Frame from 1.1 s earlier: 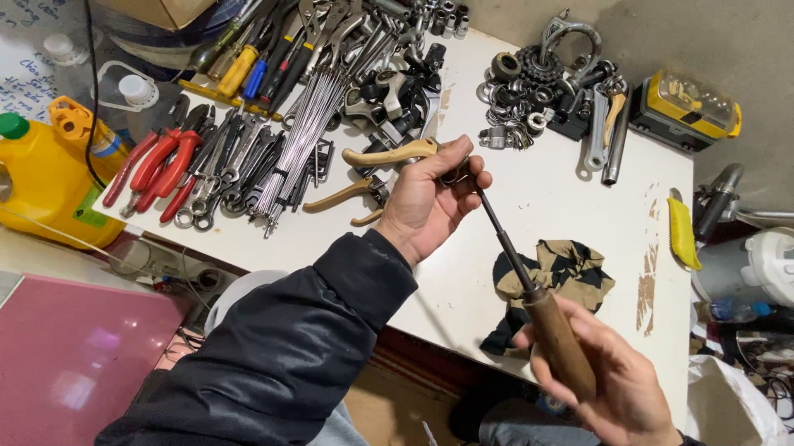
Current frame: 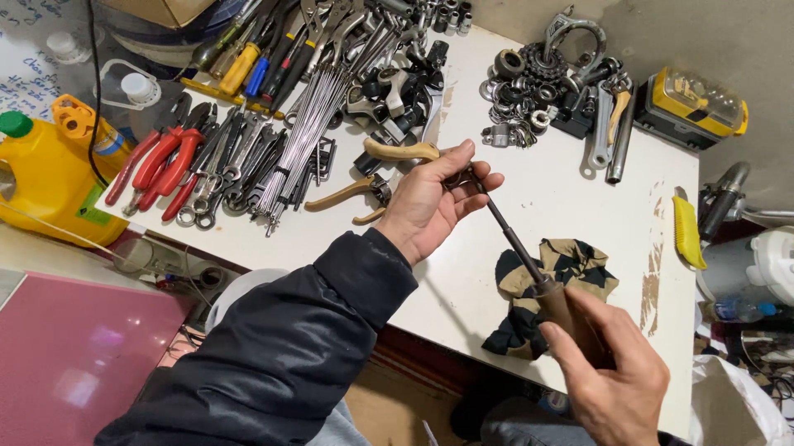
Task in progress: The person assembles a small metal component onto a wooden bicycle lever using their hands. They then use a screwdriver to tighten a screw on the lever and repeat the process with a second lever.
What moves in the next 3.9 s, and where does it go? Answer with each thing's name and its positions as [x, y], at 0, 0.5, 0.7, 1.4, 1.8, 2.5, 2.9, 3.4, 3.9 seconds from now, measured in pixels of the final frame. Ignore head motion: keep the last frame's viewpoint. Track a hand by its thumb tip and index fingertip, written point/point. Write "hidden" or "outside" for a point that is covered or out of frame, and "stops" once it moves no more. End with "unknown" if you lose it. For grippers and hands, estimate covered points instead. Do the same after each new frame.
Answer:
right hand: [547, 329]/[568, 290] [573, 330]/[540, 309] [547, 330]/[570, 295] [541, 329]/[564, 287] [580, 347]/[551, 300] [571, 348]/[552, 296] [547, 327]/[559, 292] [582, 325]/[541, 301] [538, 335]/[570, 288]

